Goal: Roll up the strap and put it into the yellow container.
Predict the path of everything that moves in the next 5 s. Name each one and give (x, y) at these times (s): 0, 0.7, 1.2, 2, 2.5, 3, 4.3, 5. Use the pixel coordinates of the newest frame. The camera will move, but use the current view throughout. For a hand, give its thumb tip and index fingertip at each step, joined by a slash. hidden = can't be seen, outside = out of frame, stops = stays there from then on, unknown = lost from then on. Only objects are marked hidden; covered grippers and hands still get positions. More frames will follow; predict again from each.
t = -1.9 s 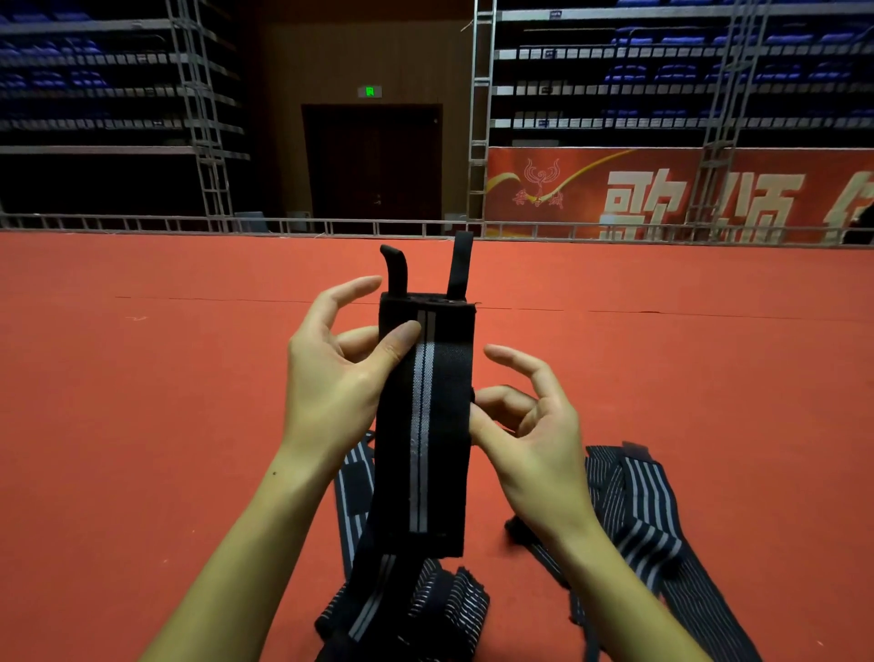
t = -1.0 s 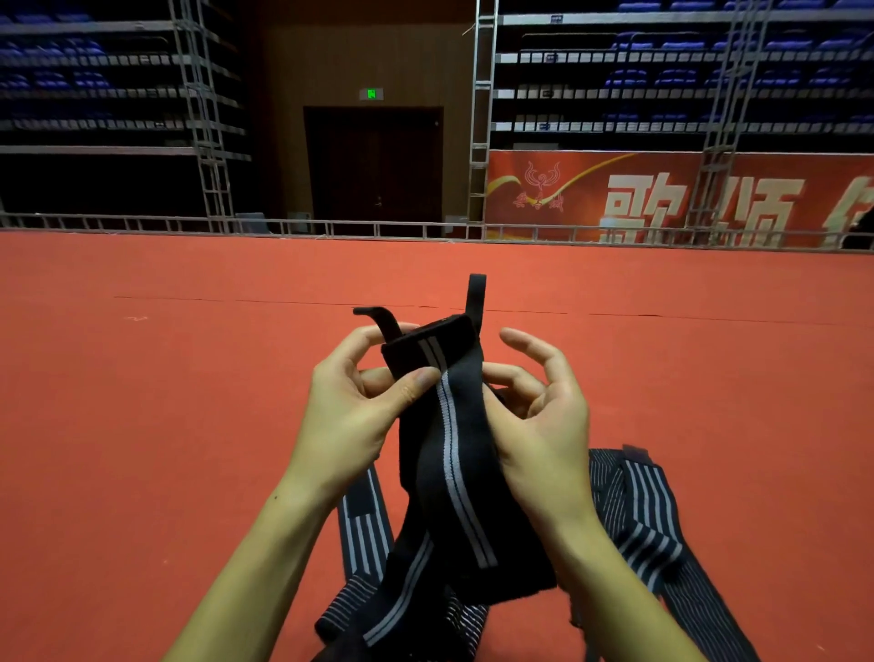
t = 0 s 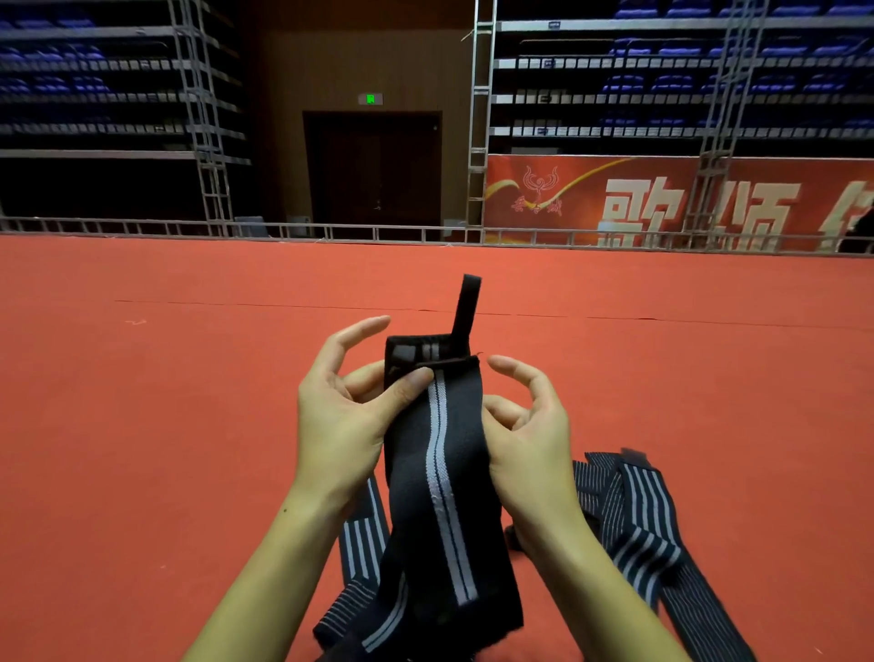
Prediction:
black strap with double grey center stripe: (442, 485) (437, 489) (434, 509) (370, 460) (403, 426) (417, 390) (426, 462) (392, 360)
black strap with thin pinstripes: (344, 610) (344, 610) (344, 610) (344, 610) (344, 610) (344, 610) (344, 610) (443, 576)
left hand: (429, 375)/(391, 319) (426, 386)/(386, 332) (423, 396)/(387, 351) (341, 292)/(281, 264) (385, 212)/(335, 192) (381, 151)/(352, 159) (444, 364)/(402, 301) (383, 296)/(300, 220)
right hand: (455, 396)/(488, 361) (446, 395)/(485, 359) (451, 396)/(474, 367) (490, 485)/(519, 444) (488, 427)/(476, 413) (428, 355)/(464, 298) (457, 407)/(517, 326) (470, 523)/(503, 434)

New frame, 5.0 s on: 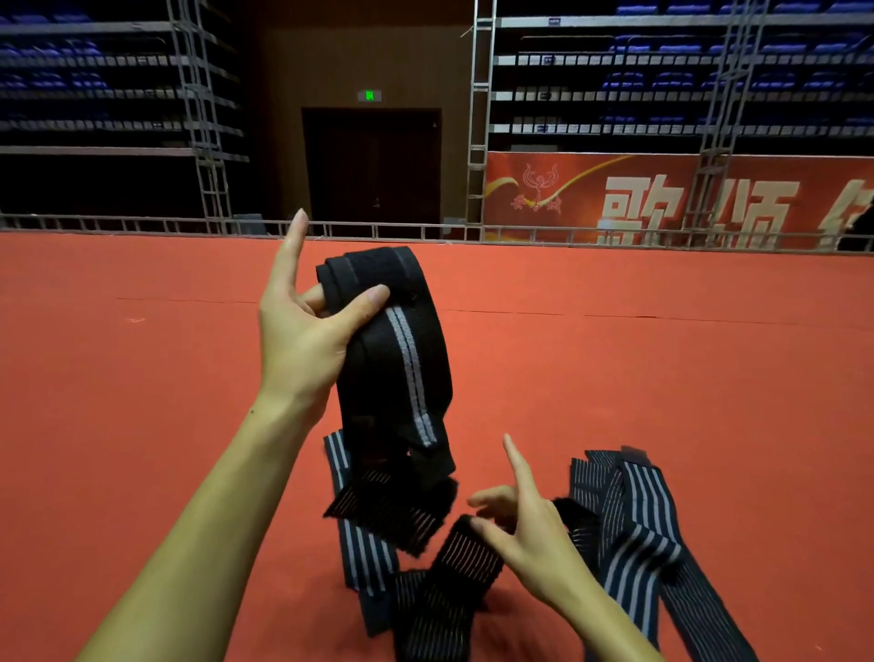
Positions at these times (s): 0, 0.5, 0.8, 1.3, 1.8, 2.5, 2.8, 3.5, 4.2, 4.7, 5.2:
black strap with double grey center stripe: (393, 358) (408, 351) (399, 340) (418, 359) (438, 372) (499, 463) (537, 459) (499, 435) (523, 567) (458, 582) (499, 568)
black strap with thin pinstripes: (444, 573) (436, 586) (420, 541) (436, 600) stops
left hand: (384, 293)/(300, 216) (402, 291)/(327, 216) (386, 272)/(301, 202) (407, 280)/(344, 219) (412, 265)/(360, 197) (475, 283)/(371, 172) (498, 297)/(394, 148) (440, 283)/(421, 233) (444, 384)/(430, 167) (489, 410)/(428, 254) (494, 399)/(405, 273)
right hand: (471, 520)/(504, 431) (401, 504)/(484, 382) (439, 492)/(491, 396) (437, 423)/(498, 336) (469, 417)/(507, 316) (599, 556)/(712, 404) (637, 568)/(652, 427) (567, 472)/(640, 310) (524, 349)/(622, 201) (593, 438)/(631, 312) (546, 404)/(580, 328)

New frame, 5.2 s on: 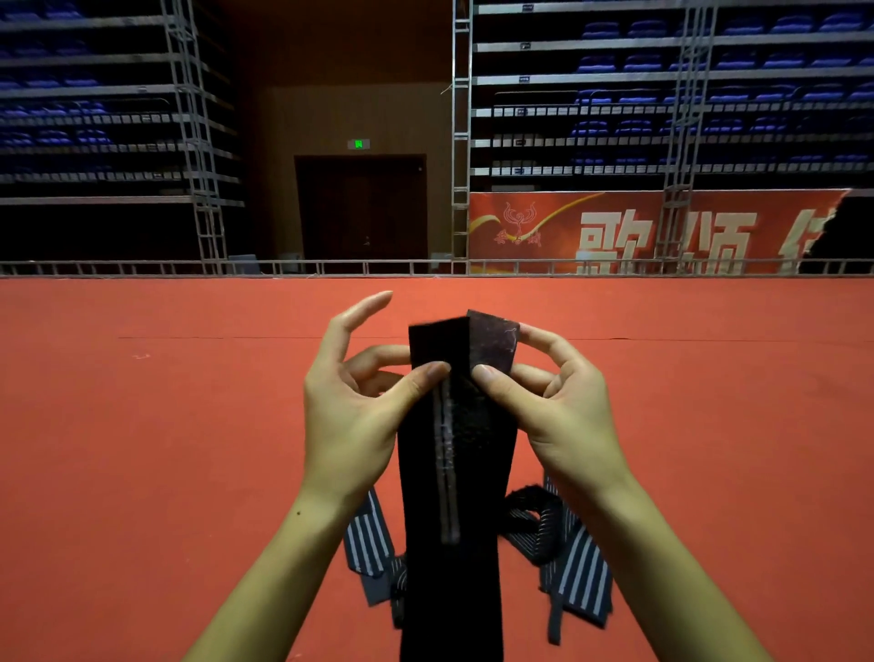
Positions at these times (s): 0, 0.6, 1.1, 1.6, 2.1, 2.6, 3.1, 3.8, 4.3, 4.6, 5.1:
black strap with double grey center stripe: (453, 471) (450, 475) (443, 476) (452, 465) (472, 486) (455, 486) (457, 477) (448, 485) (474, 517) (460, 574) outside
left hand: (445, 367)/(392, 296) (451, 357)/(413, 303) (443, 351)/(397, 305) (453, 385)/(434, 341) (431, 336)/(453, 357) (456, 380)/(449, 369) (450, 375)/(441, 349) (457, 420)/(446, 363) (448, 389)/(456, 399) (459, 459)/(454, 415) (455, 626)/(452, 525)
right hand: (480, 373)/(502, 328) (469, 382)/(478, 338) (459, 380)/(468, 335) (486, 367)/(503, 307) (498, 392)/(496, 319) (504, 384)/(512, 315) (483, 383)/(511, 287) (487, 401)/(487, 362) (490, 425)/(489, 391) (506, 486)/(496, 444) (523, 621)/(524, 534)

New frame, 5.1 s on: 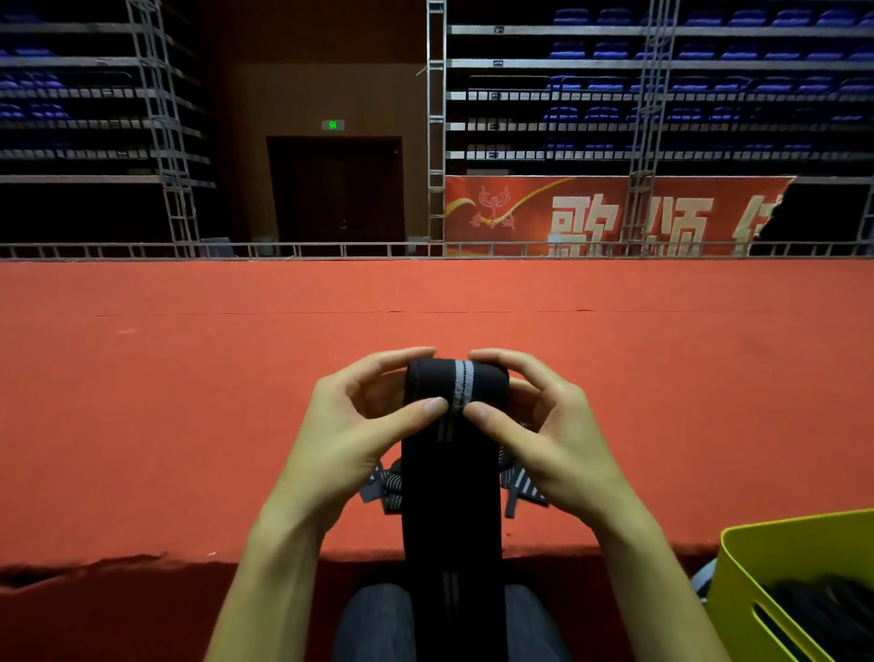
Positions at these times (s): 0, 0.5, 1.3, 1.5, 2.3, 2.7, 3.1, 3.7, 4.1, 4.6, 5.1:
black strap with double grey center stripe: (453, 457) (450, 484) (460, 522) (467, 523) (465, 528) (474, 530) (467, 527) (469, 526) (474, 527) (469, 520) (479, 519)
left hand: (432, 417)/(430, 364) (449, 399)/(447, 339) (448, 489)/(430, 407) (443, 480)/(449, 440) (459, 496)/(436, 406) (465, 499)/(461, 412) (464, 507)/(465, 436) (462, 480)/(457, 419) (460, 527)/(453, 433) (450, 484)/(446, 423) (455, 519)/(454, 449)
right hand: (473, 410)/(473, 362) (485, 431)/(488, 376) (491, 483)/(500, 417) (497, 495)/(511, 432) (506, 497)/(496, 444) (505, 521)/(512, 441) (511, 516)/(515, 424) (509, 516)/(511, 471) (517, 517)/(516, 445) (509, 539)/(509, 470) (514, 494)/(496, 473)

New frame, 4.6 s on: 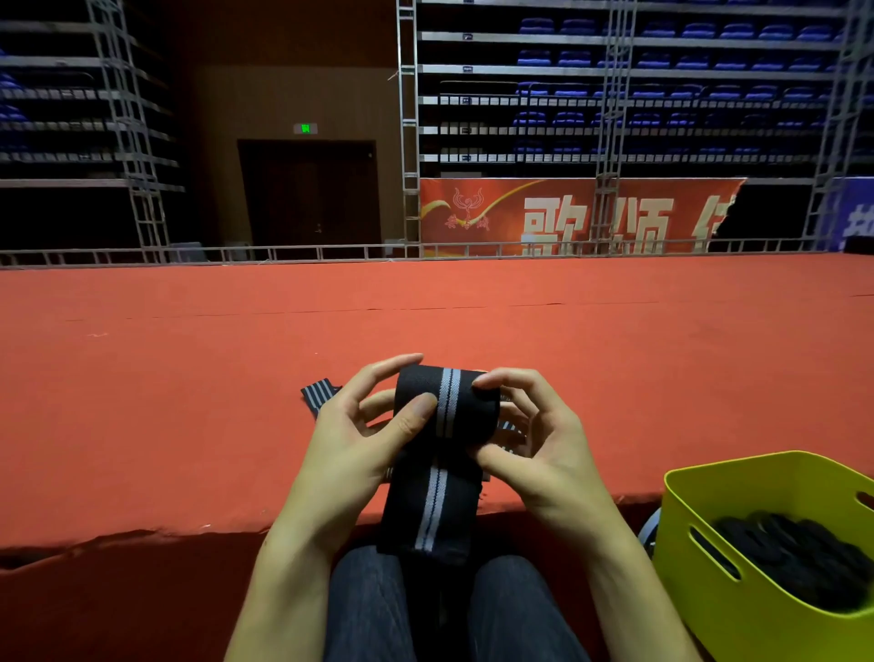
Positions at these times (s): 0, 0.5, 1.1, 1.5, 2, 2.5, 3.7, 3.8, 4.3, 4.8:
black strap with double grey center stripe: (444, 434) (451, 431) (454, 420) (447, 413) (451, 407) (484, 411) (817, 507) (806, 533) (785, 593) (757, 598)
left hand: (427, 402)/(423, 358) (432, 431)/(429, 378) (443, 415)/(432, 365) (436, 431)/(421, 361) (444, 409)/(437, 368) (477, 433)/(455, 377) (768, 460)/(753, 426) (756, 460)/(745, 430) (745, 464)/(747, 440) (722, 468)/(733, 445)
right hand: (477, 454)/(474, 394) (477, 405)/(465, 399) (476, 454)/(479, 379) (469, 439)/(484, 357) (474, 446)/(480, 379) (497, 452)/(507, 386) (831, 534)/(819, 481) (821, 560)/(801, 508) (795, 617)/(778, 561) (765, 629)/(747, 562)

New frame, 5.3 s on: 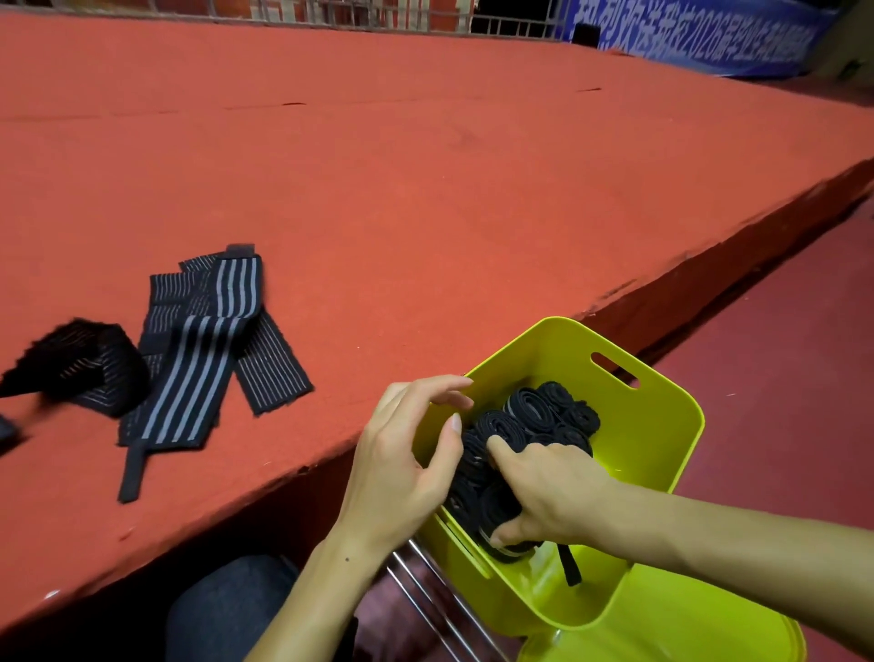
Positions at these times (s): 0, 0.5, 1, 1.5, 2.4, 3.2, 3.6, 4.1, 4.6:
black strap with thin pinstripes: (7, 434) (7, 434) (7, 434) (7, 434) outside outside outside outside outside
left hand: (451, 422)/(464, 385) (422, 433)/(421, 380) outside outside outside outside outside outside outside
right hand: (488, 539)/(499, 448) (478, 499)/(500, 424) (82, 446)/(107, 382) outside outside outside outside outside outside

